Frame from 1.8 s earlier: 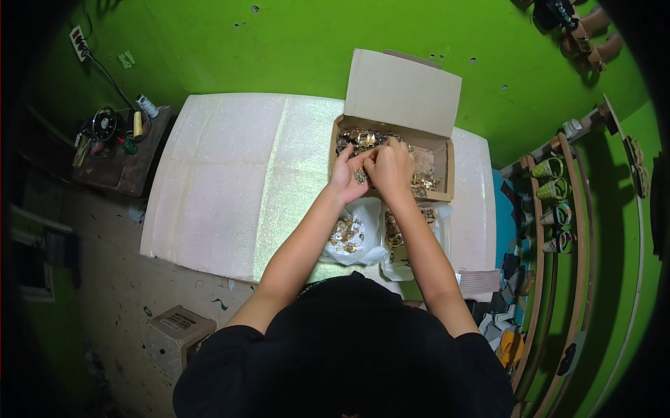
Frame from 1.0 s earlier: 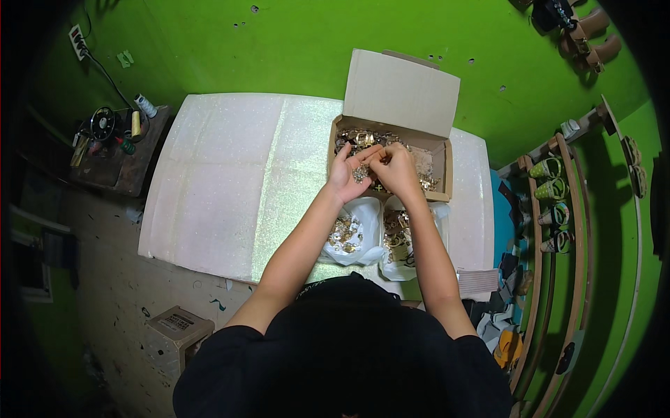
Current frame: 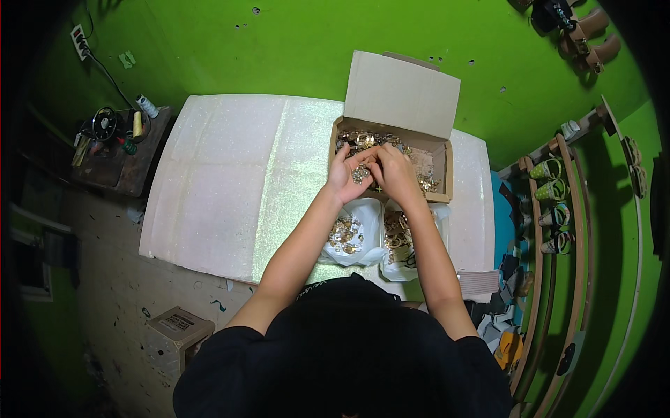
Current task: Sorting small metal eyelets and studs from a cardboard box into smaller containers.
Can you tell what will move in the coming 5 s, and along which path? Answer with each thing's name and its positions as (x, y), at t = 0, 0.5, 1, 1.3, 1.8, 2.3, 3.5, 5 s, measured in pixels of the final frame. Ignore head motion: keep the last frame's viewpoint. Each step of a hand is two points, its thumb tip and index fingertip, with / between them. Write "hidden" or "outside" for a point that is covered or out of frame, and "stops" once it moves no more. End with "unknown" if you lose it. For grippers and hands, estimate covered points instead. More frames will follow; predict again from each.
right hand: (372, 162)/(377, 158) (375, 200)/(375, 194) (373, 159)/(374, 155) (373, 161)/(377, 156) (370, 159)/(374, 157) (372, 161)/(376, 160) (371, 164)/(370, 160) (371, 172)/(373, 166)

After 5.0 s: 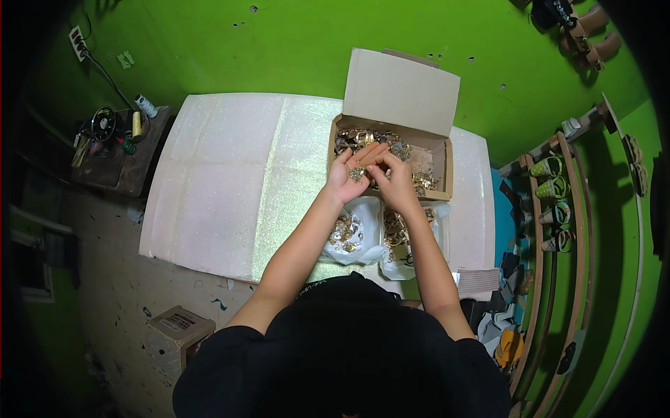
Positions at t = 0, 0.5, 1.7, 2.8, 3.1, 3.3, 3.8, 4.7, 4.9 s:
handful of small metal eyelets and studs: (356, 173) (356, 174) (352, 180) (356, 184) (357, 186) (358, 186) (359, 188) (347, 185) (348, 186)
left hand: (350, 147)/(377, 144) (350, 147)/(378, 143) (346, 153)/(372, 148) (350, 157)/(379, 154) (351, 158)/(380, 155) (350, 158)/(380, 155) (354, 159)/(382, 155) (342, 159)/(367, 153) unknown
right hand: (370, 170)/(372, 164) (373, 171)/(368, 173) (377, 195)/(374, 186) (371, 182)/(374, 175) (371, 185)/(373, 174) (373, 183)/(376, 174) (373, 195)/(373, 186) (374, 201)/(378, 194) (374, 204)/(374, 196)

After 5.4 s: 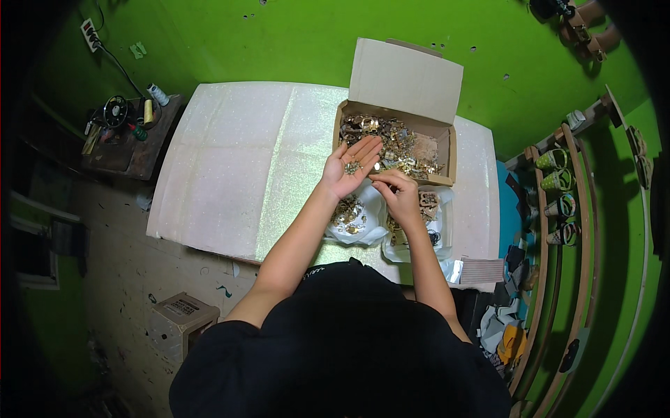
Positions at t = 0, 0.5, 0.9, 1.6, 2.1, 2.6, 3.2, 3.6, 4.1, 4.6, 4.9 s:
right hand: (377, 183)/(374, 176) (371, 175)/(367, 163) (363, 174)/(367, 166) (372, 164)/(372, 159) (374, 184)/(371, 177) (371, 189)/(373, 183) (358, 176)/(361, 168) (361, 167)/(366, 163) (371, 169)/(375, 167) (367, 193)/(367, 186) (366, 191)/(368, 187)

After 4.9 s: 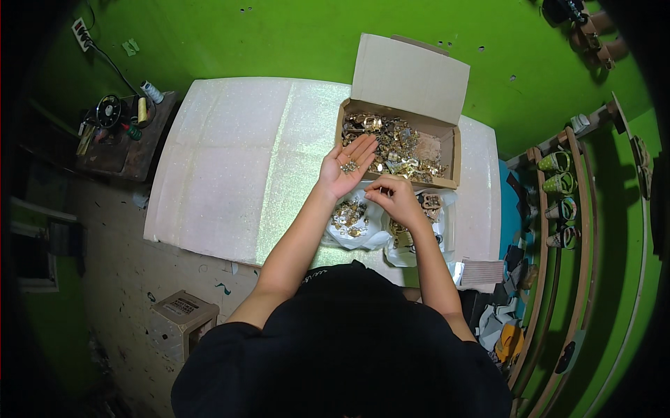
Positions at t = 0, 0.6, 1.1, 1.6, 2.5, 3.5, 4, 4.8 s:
right hand: (370, 195)/(372, 191) (360, 177)/(363, 170) (372, 172)/(374, 169) (374, 187)/(376, 183) (361, 182)/(363, 171) (362, 179)/(365, 175) (379, 184)/(380, 179) (359, 179)/(360, 171)

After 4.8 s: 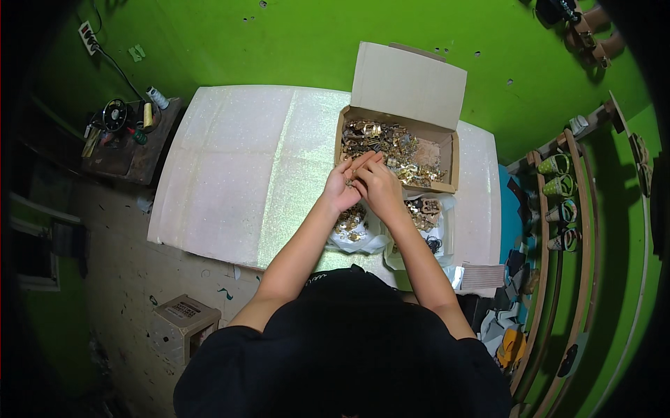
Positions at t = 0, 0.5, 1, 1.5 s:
right hand: (358, 184)/(359, 176) (367, 175)/(366, 175) (374, 195)/(371, 202) (363, 186)/(362, 177)

